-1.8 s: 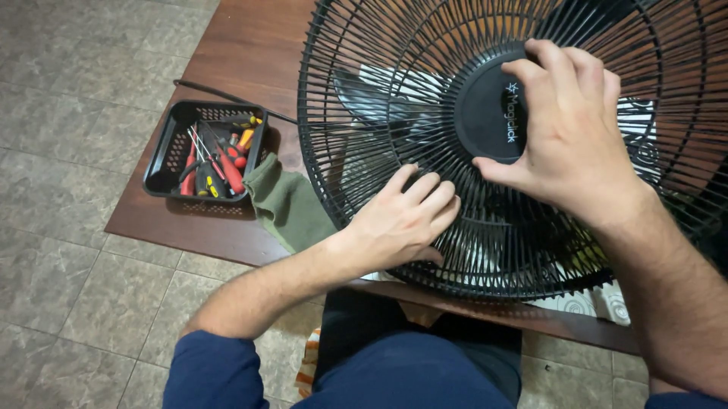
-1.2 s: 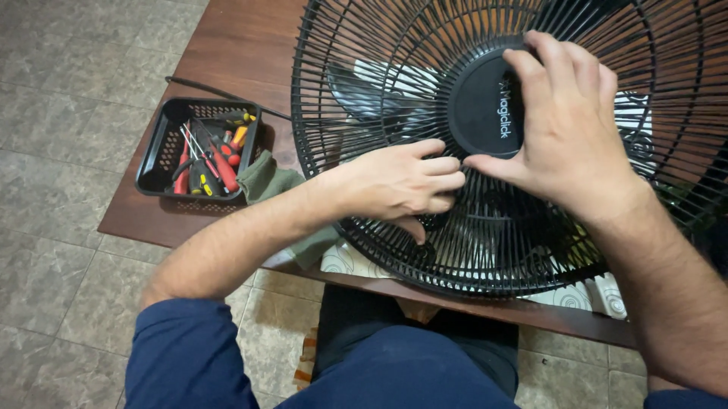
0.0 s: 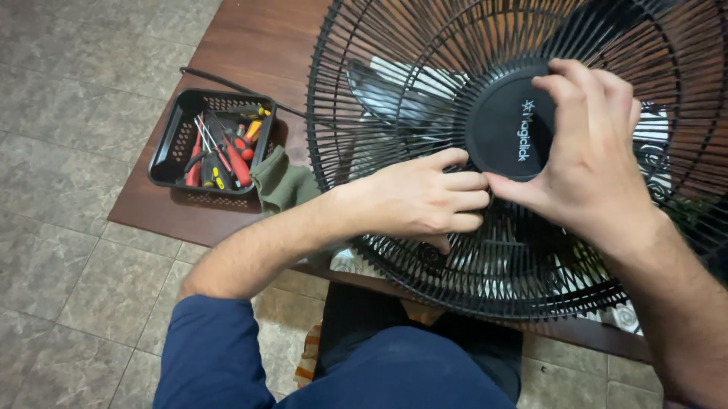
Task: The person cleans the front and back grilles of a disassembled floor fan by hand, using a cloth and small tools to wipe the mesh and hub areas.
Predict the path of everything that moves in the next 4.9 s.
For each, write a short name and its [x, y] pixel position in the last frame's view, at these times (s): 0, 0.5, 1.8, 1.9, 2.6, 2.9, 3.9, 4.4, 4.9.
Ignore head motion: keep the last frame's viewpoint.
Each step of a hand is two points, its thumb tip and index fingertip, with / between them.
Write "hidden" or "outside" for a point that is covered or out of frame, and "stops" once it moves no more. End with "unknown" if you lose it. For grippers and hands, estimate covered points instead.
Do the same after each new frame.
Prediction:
black fan with round grille: [519, 123] [522, 124] [497, 140] [501, 137] [505, 115] [513, 118] [510, 123] [506, 122] [500, 125]
left hand: [444, 257]/[465, 218] [398, 114]/[386, 81] [381, 89]/[301, 51] [382, 90]/[304, 53] [371, 72]/[307, 34] [377, 71]/[311, 33] [375, 81]/[309, 50] [367, 88]/[304, 57] [371, 92]/[296, 60]
right hand: [489, 176]/[544, 82] [489, 188]/[544, 80] [512, 326]/[611, 293] [518, 322]/[604, 290] [519, 306]/[624, 280] [522, 320]/[635, 286] [607, 303]/[625, 282] [598, 304]/[624, 286] [540, 308]/[536, 292]

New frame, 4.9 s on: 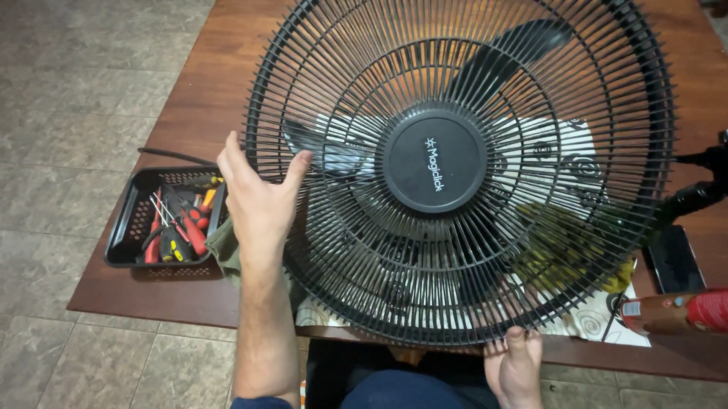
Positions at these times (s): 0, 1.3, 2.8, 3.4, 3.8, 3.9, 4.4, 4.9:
black fan with round grille: [436, 161] [435, 158] [446, 119] [456, 108] [440, 100] [440, 94] [461, 99] [467, 96]
left hand: [307, 153]/[235, 134] [283, 161]/[238, 151] [414, 351]/[429, 342] [440, 313]/[454, 300] [439, 276]/[448, 266] [439, 263]/[449, 251] [453, 247]/[471, 222] [455, 218]/[474, 201]
right hand: [516, 328]/[512, 311] [504, 337]/[498, 340] [526, 291]/[502, 271] [543, 278]/[519, 239] [489, 304]/[522, 291] [479, 310]/[520, 314] [473, 257]/[502, 219] [484, 245]/[506, 197]

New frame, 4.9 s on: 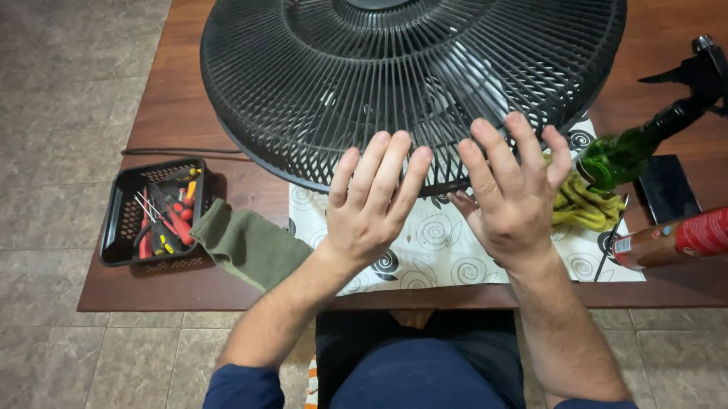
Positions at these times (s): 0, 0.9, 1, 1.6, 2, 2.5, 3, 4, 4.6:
black fan with round grille: [404, 40] [405, 25] [404, 26] [403, 21] [396, 55] [374, 57] [370, 67] [410, 76] [427, 81]
left hand: [411, 173]/[426, 152] [428, 155]/[442, 129] [427, 158]/[443, 132] [411, 136]/[432, 97] [390, 171]/[420, 123] [378, 138]/[371, 129] [407, 190]/[423, 161] [420, 157]/[435, 143] [428, 155]/[441, 152]
right hand: [446, 196]/[463, 144] [488, 133]/[474, 120] [473, 162]/[476, 123] [472, 128]/[469, 93] [479, 163]/[465, 116] [425, 173]/[469, 125] [448, 165]/[463, 113] [496, 212]/[521, 179] [531, 215]/[544, 186]

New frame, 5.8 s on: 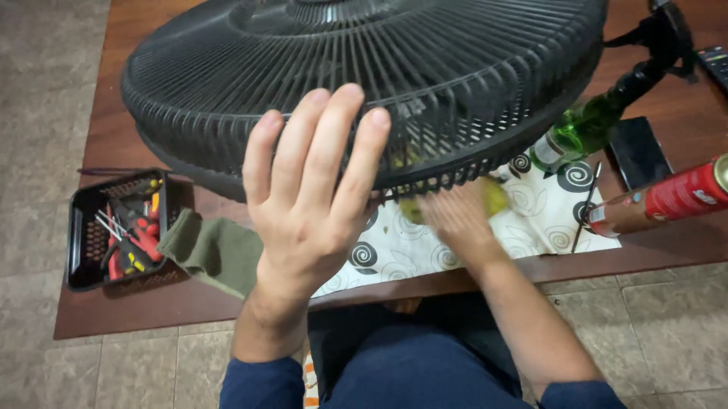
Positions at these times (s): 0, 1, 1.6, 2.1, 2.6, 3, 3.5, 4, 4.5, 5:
black fan with round grille: [358, 66] [347, 81] [353, 100] [370, 113] [386, 126] [398, 135] [394, 134] [418, 133] [373, 127] [361, 122]
yellow-green cloth: [453, 195] [422, 205] [376, 222] [425, 180] [377, 210] [397, 215] [406, 203] [398, 223] [386, 249] [398, 247]
left hand: [357, 147]/[382, 123] [359, 151]/[372, 139] [323, 113]/[344, 68] unknown
right hand: [429, 196]/[431, 196] [404, 205]/[389, 176] [393, 252]/[359, 237] [426, 185]/[435, 163] [375, 227]/[368, 208] [374, 226]/[363, 198] [416, 196]/[398, 171] [398, 212]/[376, 195] [390, 254]/[360, 246] [379, 257]/[367, 247]

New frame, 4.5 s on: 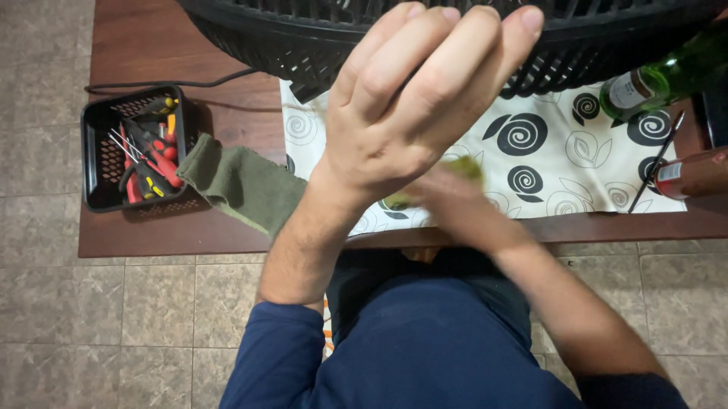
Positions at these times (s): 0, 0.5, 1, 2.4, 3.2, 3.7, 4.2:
black fan with round grille: [455, 11] [440, 4] outside outside [432, 23] [428, 32] outside
yellow-green cloth: [444, 178] [457, 177] [457, 174] [489, 167] [523, 149] [553, 134] [556, 120]
left hand: [519, 28]/[529, 18] [512, 50]/[510, 53] [496, 83]/[504, 83] [477, 102]/[491, 111] [505, 78]/[503, 87] [502, 86]/[511, 87] [471, 78]/[487, 87]
right hand: [420, 195]/[388, 185] [407, 198]/[395, 187] [398, 170]/[400, 174] [491, 144]/[467, 138] [520, 97]/[518, 76] [415, 230]/[415, 210] [500, 126]/[494, 113]

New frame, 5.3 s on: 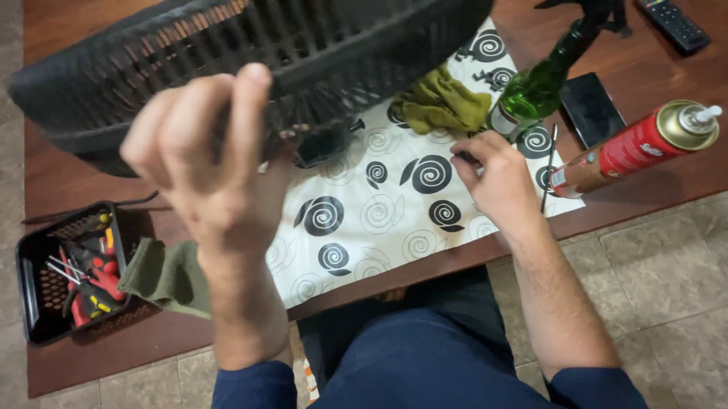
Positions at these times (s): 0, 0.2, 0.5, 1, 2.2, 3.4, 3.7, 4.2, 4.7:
black fan with round grille: [262, 57] [254, 53] [254, 58] [241, 66] [223, 98] stops
yellow-green cloth: [438, 102] [438, 102] [438, 102] [438, 102] [438, 102] [438, 102] [438, 102] [438, 102] [432, 80]
left hand: [264, 103]/[255, 76] [286, 93]/[244, 73] [333, 123]/[226, 68] [318, 113]/[199, 83] [271, 209]/[102, 201] [292, 204]/[141, 192] [321, 213]/[170, 190] [485, 188]/[453, 143] [469, 114]/[476, 84]
right hand: [455, 159]/[453, 150] [456, 162]/[455, 154] [454, 164]/[454, 157] [451, 167]/[451, 160] [444, 170]/[444, 161] [445, 171]/[446, 161] [447, 171]/[447, 162] [458, 169]/[450, 161] [443, 157]/[442, 149]

